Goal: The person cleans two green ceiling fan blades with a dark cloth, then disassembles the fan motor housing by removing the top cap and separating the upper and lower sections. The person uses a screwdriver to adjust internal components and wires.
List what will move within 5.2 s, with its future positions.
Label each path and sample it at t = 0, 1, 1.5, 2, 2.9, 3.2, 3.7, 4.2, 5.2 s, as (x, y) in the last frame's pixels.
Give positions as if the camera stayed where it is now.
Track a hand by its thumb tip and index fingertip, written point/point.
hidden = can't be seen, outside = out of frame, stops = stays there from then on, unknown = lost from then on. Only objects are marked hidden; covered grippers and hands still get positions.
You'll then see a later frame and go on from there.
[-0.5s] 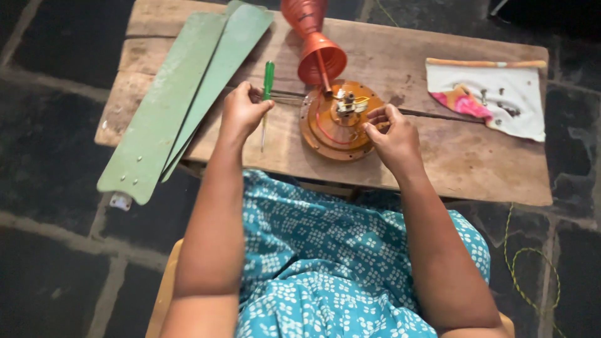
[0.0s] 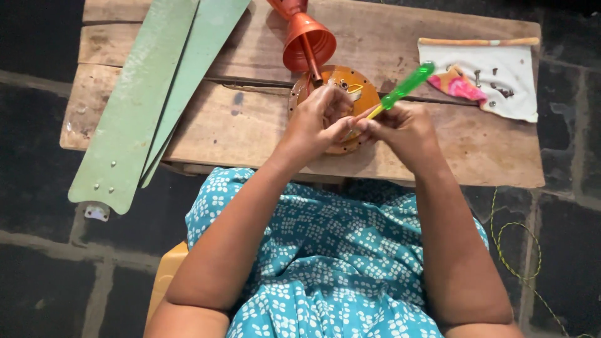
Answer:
green-handled screwdriver: (388, 101) (393, 135) (394, 134) (389, 135) (383, 141) (377, 145) stops
left hand: (351, 121)/(344, 104) (340, 122)/(336, 120) (341, 123)/(335, 119) (339, 117)/(335, 114) (334, 114)/(330, 116) (334, 113)/(329, 93) (333, 110)/(330, 97) (335, 108)/(332, 99) (334, 110)/(331, 103)
right hand: (365, 124)/(362, 118) (367, 124)/(370, 116) (368, 122)/(371, 114) (363, 124)/(366, 121) (356, 125)/(361, 119) stops

